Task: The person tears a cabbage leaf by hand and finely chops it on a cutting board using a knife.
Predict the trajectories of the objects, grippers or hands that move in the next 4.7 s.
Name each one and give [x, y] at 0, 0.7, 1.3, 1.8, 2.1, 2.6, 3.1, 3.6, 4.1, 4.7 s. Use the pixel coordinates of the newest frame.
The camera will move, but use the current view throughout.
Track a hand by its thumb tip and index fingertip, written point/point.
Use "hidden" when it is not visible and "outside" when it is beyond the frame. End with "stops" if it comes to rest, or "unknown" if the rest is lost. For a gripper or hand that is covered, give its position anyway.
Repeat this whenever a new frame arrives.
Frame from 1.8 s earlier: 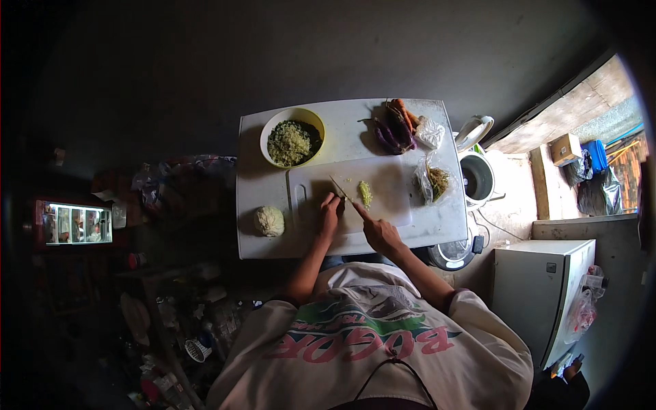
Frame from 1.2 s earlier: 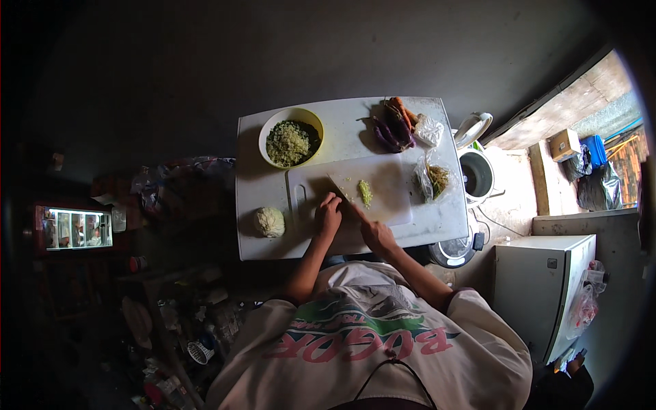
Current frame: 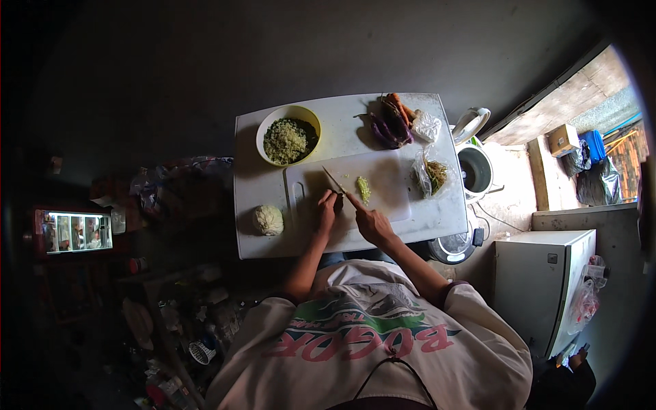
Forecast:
kitchen knife: [340, 189] [341, 186] [346, 197] [342, 192] [348, 201] [344, 197] [338, 192] [342, 196] [348, 200] [339, 192]

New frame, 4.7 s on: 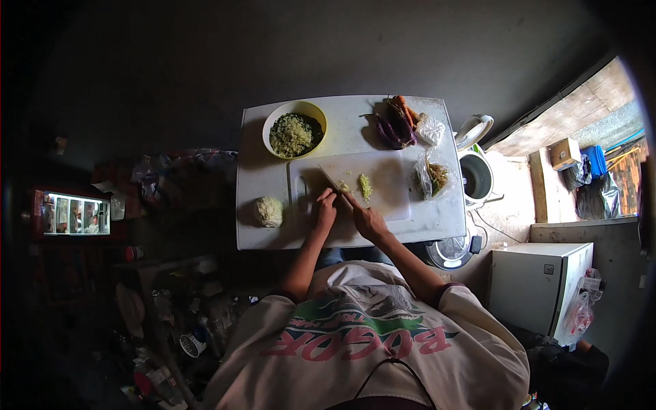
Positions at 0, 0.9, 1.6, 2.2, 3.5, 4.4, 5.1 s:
small cabbage leaf piece: [336, 193] [332, 195] [334, 197] [333, 195] [330, 196] [325, 201] [330, 203]
left hand: [332, 200]/[335, 195] [329, 202]/[332, 197] [328, 203]/[331, 198] [330, 202]/[332, 198] [326, 204]/[329, 199] [322, 209]/[325, 203] [325, 210]/[328, 202]

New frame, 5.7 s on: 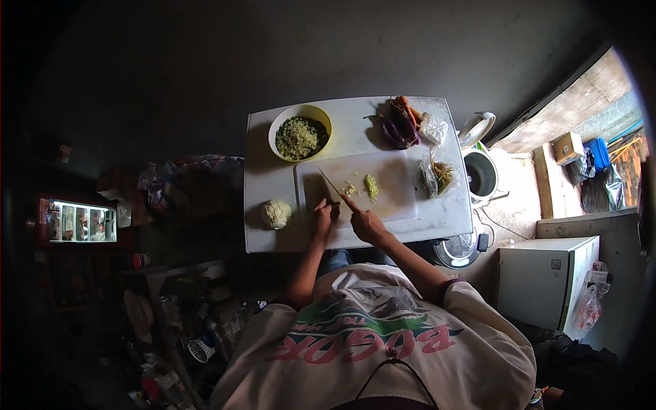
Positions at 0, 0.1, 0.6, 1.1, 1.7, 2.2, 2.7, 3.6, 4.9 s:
kitchen knife: [338, 192] [342, 200] [346, 203] [342, 200] [338, 196] [341, 200] [347, 204] [345, 202] [340, 197]

